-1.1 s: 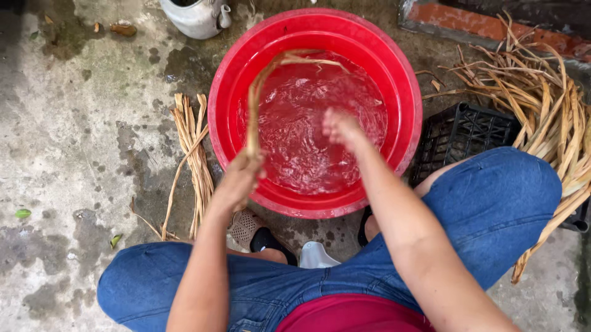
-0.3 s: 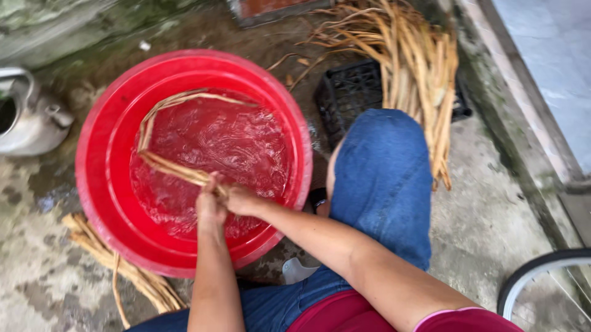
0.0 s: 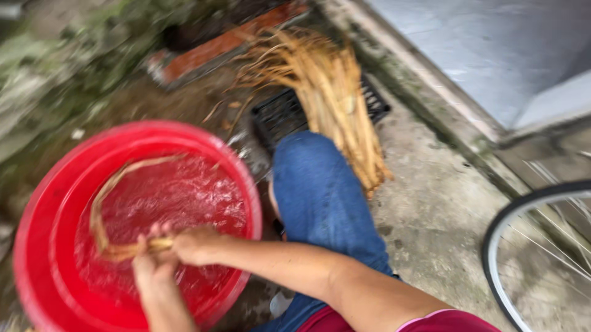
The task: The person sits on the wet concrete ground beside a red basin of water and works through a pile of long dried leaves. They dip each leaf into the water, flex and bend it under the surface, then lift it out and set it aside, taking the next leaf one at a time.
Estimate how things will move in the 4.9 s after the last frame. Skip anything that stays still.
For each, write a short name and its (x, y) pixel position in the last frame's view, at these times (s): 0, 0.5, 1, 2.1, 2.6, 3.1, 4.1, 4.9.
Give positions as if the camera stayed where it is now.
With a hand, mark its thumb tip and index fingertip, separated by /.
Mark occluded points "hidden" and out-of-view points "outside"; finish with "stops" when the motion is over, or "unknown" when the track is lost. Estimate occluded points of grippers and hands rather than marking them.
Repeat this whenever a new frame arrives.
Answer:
bunch of long dried leaves: (97, 226) (156, 149) outside (357, 116) hidden hidden hidden hidden
left hand: (140, 234)/(148, 232) (140, 200)/(149, 197) (143, 205)/(151, 200) (128, 259)/(135, 247) (71, 327)/(75, 314) outside outside (110, 317)/(94, 302)
right hand: (180, 244)/(184, 254) (185, 145)/(187, 152) (356, 13)/(343, 16) (375, 158)/(381, 157) (372, 129)/(381, 118) unknown

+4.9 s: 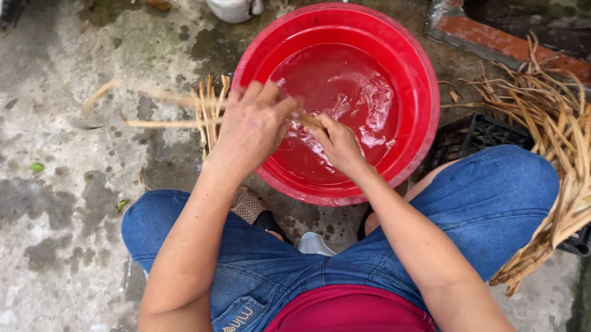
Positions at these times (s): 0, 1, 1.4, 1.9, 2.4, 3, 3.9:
pair of long dried leaves: (189, 103) (322, 93) (310, 83) (342, 97) (348, 139) (347, 109) (337, 96)
left hand: (288, 125)/(296, 106) (333, 168)/(323, 168) (316, 145)/(315, 145) (333, 154)/(330, 159) (279, 175)/(281, 189) (297, 145)/(297, 150) (283, 148)/(283, 156)
right hand: (312, 127)/(313, 119) (329, 153)/(328, 157) (331, 155)/(330, 160) (324, 132)/(321, 137) (370, 117)/(368, 112) (310, 115)/(301, 136) (307, 115)/(300, 131)

